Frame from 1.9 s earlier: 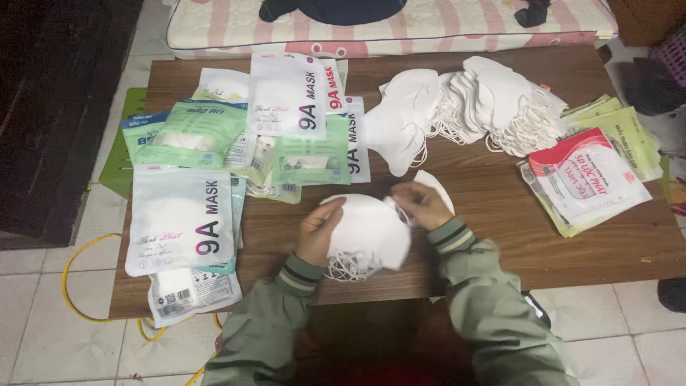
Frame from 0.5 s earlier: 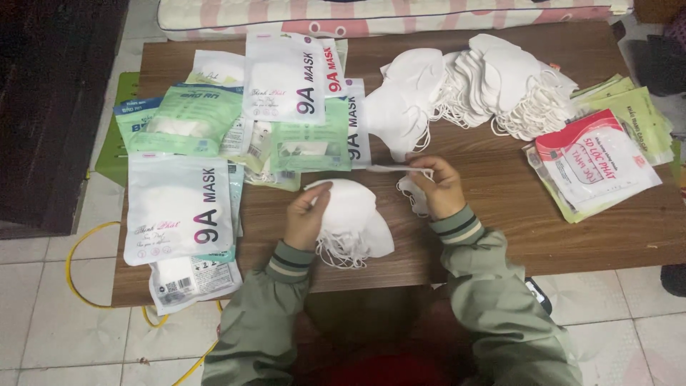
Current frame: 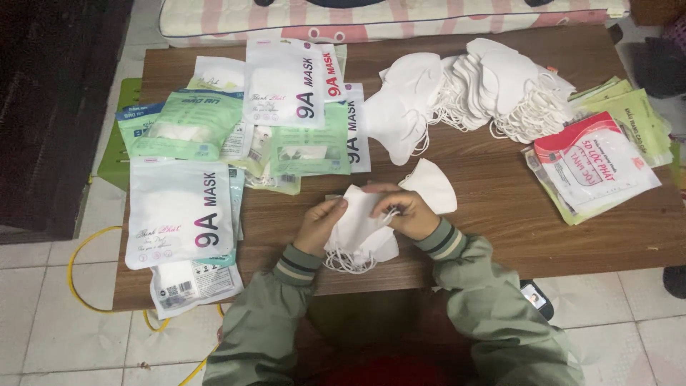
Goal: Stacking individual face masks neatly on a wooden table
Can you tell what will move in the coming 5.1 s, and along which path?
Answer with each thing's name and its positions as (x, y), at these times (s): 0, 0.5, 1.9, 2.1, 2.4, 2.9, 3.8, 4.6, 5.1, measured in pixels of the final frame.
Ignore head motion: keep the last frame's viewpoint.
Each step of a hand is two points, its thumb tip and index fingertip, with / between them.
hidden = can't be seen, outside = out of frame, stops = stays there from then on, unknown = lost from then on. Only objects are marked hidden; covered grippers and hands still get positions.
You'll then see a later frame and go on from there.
stack of white face masks: (357, 220) (358, 215) (362, 205) (356, 210) (354, 215) (358, 220) (344, 203) (340, 200) (362, 215)
left hand: (346, 202)/(348, 198) (335, 198)/(336, 199) (342, 197)/(343, 189) (339, 195)/(343, 196) (342, 196)/(344, 201) (343, 200)/(343, 198) (324, 189)/(325, 192) (319, 189)/(320, 190) (344, 200)/(349, 200)
right hand: (374, 219)/(373, 215) (406, 186)/(392, 173) (397, 175)/(393, 168) (374, 195)/(372, 186) (369, 202)/(371, 204) (369, 203)/(368, 207) (368, 221)/(373, 207) (421, 160)/(425, 156) (372, 194)/(376, 187)

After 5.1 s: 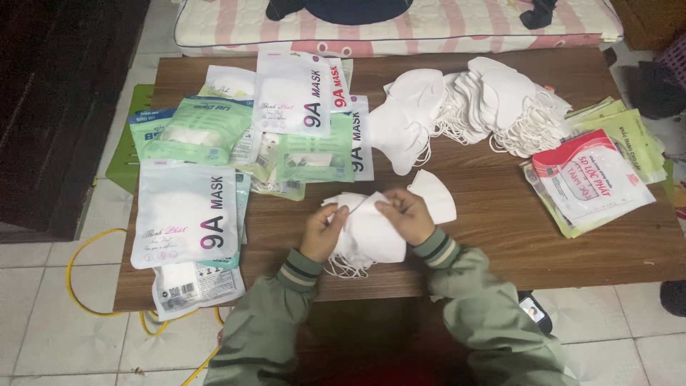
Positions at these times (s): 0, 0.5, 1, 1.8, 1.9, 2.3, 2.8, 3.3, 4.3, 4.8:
stack of white face masks: (364, 225) (355, 218) (346, 209) (345, 209) (345, 209) (356, 218) (357, 221) (358, 230) (377, 221) (366, 208)
left hand: (347, 209)/(352, 210) (338, 206)/(342, 207) (320, 198)/(324, 200) (321, 198)/(325, 201) (321, 197)/(326, 200) (343, 205)/(347, 204) (340, 208)/(343, 208) (353, 215)/(352, 208) (365, 222)/(360, 201) (357, 214)/(349, 197)
right hand: (375, 204)/(379, 197) (385, 193)/(387, 188) (348, 245)/(356, 222) (378, 216)/(376, 212) (391, 198)/(391, 195) (399, 189)/(397, 185) (384, 207)/(376, 186) (366, 253)/(360, 218) (374, 231)/(376, 209) (377, 244)/(379, 200)

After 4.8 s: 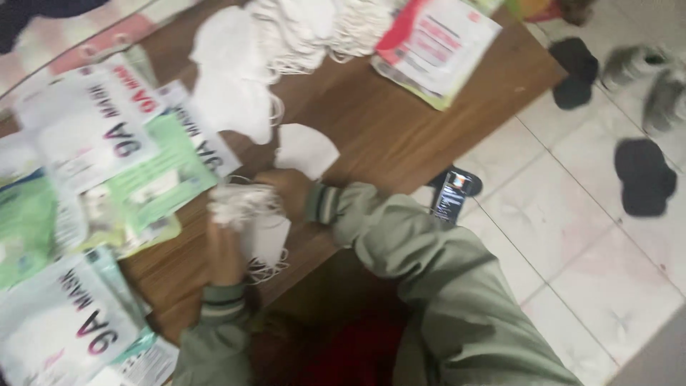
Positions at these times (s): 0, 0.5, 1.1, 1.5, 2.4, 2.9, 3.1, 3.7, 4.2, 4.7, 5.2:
stack of white face masks: (242, 206) (221, 250) (216, 244) (207, 238) (214, 239) (216, 237) (212, 239) (207, 237) (208, 238) (219, 237) (214, 245)
left hand: (233, 220)/(218, 207) (228, 290)/(229, 239) (210, 244)/(194, 235) (190, 238)/(191, 222) (185, 243)/(176, 237) (179, 242)/(183, 234) (172, 241)/(179, 234) (171, 243)/(178, 238) (174, 243)/(180, 236) (190, 239)/(198, 237) (193, 241)/(196, 238)
right hand: (279, 229)/(252, 188) (240, 259)/(236, 246) (240, 243)/(230, 213) (241, 224)/(238, 223) (261, 188)/(257, 182) (252, 226)/(255, 216) (254, 226)/(257, 219) (248, 245)/(258, 239) (252, 225)/(256, 219) (249, 208)/(253, 204) (290, 164)/(295, 158)

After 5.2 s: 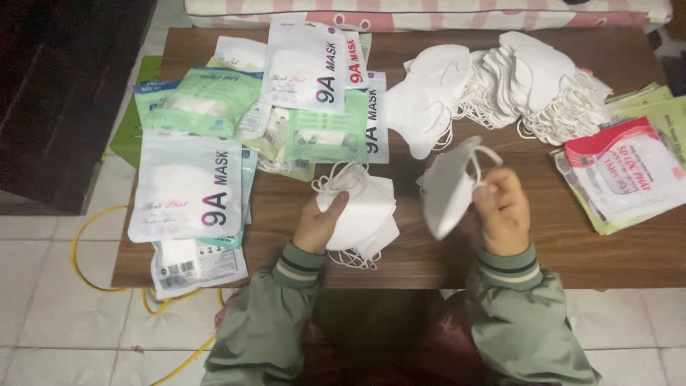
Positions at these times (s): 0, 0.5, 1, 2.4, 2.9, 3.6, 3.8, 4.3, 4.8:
stack of white face masks: (357, 206) (376, 236) (390, 217) (379, 215) stops
left hand: (351, 191)/(345, 191) (344, 199)/(367, 208) (398, 235)/(392, 206) (371, 204)/(368, 193) stops
right hand: (484, 188)/(487, 187) (407, 205)/(402, 203) (396, 238)/(397, 196) (412, 219)/(400, 192) (408, 224)/(403, 210) (394, 235)/(399, 193) (402, 226)/(398, 212) (401, 225)/(404, 186) (418, 213)/(407, 203)

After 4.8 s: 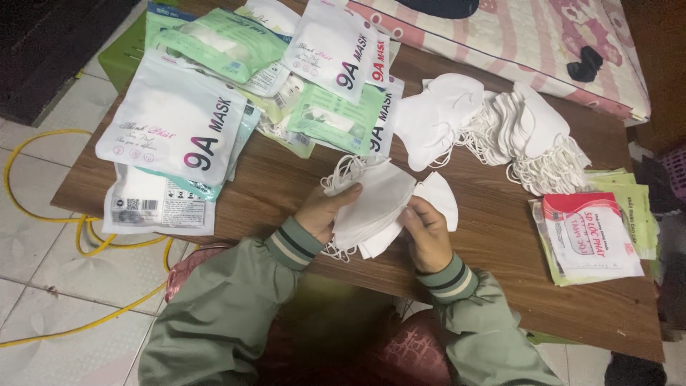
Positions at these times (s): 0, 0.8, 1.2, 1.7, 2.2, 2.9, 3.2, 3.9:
stack of white face masks: (371, 199) (373, 200) (373, 200) (372, 198) (373, 198) (371, 204) (379, 199) (299, 138)
small pile of white face masks: (372, 244) (372, 244) (372, 244) (372, 244) (372, 244) (372, 244) (372, 244) (355, 209)
left hand: (367, 186)/(365, 180) (368, 188)/(365, 178) (368, 191)/(364, 179) (368, 192)/(365, 182) (367, 189)/(363, 179) (369, 198)/(348, 169) (375, 216)/(353, 162) (308, 143)/(292, 130)
right hand: (408, 209)/(399, 199) (403, 211)/(401, 195) (399, 214)/(401, 192) (396, 210)/(418, 170) (382, 223)/(396, 192) (413, 215)/(420, 170) (380, 223)/(389, 204) (335, 243)/(336, 217)

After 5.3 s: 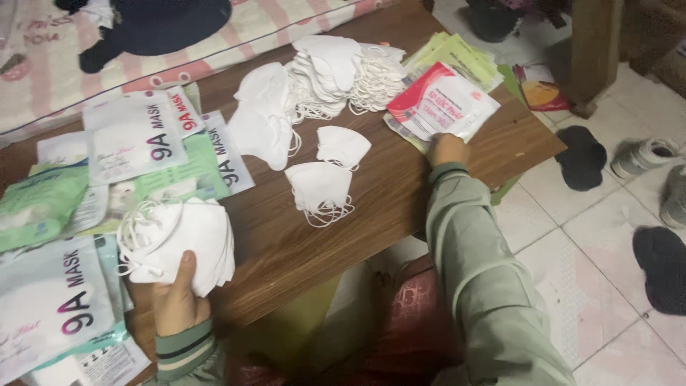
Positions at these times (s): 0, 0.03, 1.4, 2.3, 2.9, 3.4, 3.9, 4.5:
stack of white face masks: (180, 244) (179, 245) (262, 169) (269, 171) (253, 198) (249, 252) (264, 259) (261, 267)
red and white 5D mask pouch: (444, 105) (444, 104) (215, 253) (217, 268) (211, 273) (206, 280) (204, 270) (198, 285)
left hand: (188, 255)/(172, 237) (186, 255)/(170, 237) (268, 246)/(233, 226) (264, 267)/(261, 265) (258, 268)/(242, 258) (245, 257)/(249, 260) (237, 264)/(231, 261) (256, 265)/(245, 248)
right hand: (436, 145)/(430, 145) (437, 145)/(432, 144) (244, 170)/(268, 157) (261, 163)/(273, 150) (228, 191)/(244, 169) (244, 255)/(243, 239) (256, 252)/(258, 236) (252, 268)/(249, 253)

